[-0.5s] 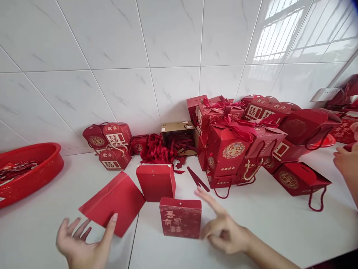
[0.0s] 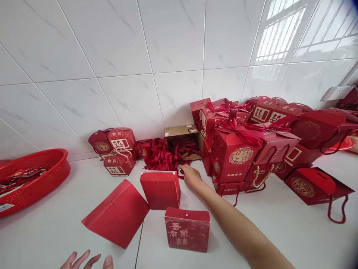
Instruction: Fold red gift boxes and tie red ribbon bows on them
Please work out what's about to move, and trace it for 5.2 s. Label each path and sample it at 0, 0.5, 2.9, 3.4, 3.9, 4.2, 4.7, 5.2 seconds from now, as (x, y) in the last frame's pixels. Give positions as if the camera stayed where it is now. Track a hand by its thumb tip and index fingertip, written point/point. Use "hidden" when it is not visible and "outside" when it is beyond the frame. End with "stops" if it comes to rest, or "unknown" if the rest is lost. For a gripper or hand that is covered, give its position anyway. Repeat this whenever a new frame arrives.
red gift box with floral pattern and gold characters: (187, 230) (187, 230) (187, 230) (187, 230) (187, 230) (192, 234) (198, 250) (204, 259)
dark red handle strap: hidden hidden outside outside outside (208, 255) (197, 252) (192, 257)
right hand: (178, 173)/(179, 169) (185, 164)/(181, 162) outside outside unknown

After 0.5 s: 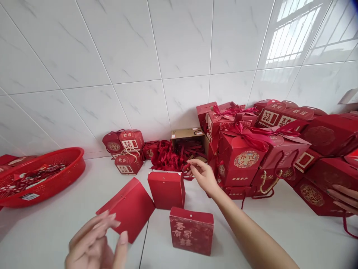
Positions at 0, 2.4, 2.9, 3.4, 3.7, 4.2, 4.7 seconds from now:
red gift box with floral pattern and gold characters: (192, 232) (192, 232) (192, 232) (192, 232) (195, 234) (201, 250) (207, 259)
dark red handle strap: hidden outside outside outside (210, 254) (200, 250) (194, 254)
right hand: (191, 165)/(186, 163) outside outside unknown

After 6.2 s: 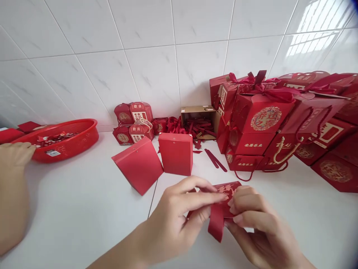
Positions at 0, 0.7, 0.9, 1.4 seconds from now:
red gift box with floral pattern and gold characters: (223, 200) (225, 198) (224, 225) (230, 231)
dark red handle strap: (216, 222) (214, 224) (215, 219) (229, 240)
left hand: (206, 203)/(228, 197) (208, 219)/(223, 200) (205, 221)/(219, 209) (206, 231)/(230, 223)
right hand: (234, 213)/(235, 225) (229, 207)/(230, 195) (226, 208)/(216, 189) (241, 221)/(226, 219)

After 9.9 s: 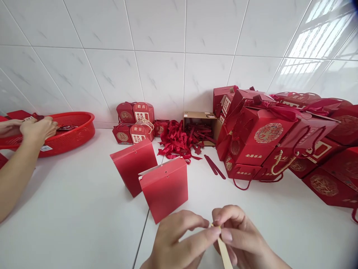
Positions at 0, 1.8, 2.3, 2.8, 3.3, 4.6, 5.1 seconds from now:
plain red gift box with window: (165, 189) (165, 189) (165, 189) (172, 189) (189, 209) (208, 209) (216, 219)
gold handle strap: (225, 253) hidden hidden outside (197, 224) (194, 211) (197, 219)
left hand: (202, 239)/(216, 230) (266, 203)/(269, 198) unknown

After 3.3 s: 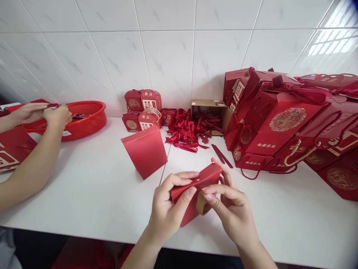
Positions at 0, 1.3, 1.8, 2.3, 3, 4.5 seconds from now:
plain red gift box with window: (195, 191) (213, 193) (221, 202) (219, 231) (225, 212) (228, 206)
gold handle strap: (202, 204) (200, 193) (203, 199) (209, 262) (205, 219) (232, 257)
left hand: (192, 187)/(192, 187) (201, 188)/(186, 175) (179, 198)/(182, 205) unknown
right hand: (206, 194)/(201, 196) (216, 186)/(229, 173) (230, 204)/(243, 197) (248, 257)/(263, 257) (243, 234)/(256, 235) (241, 228)/(253, 221)

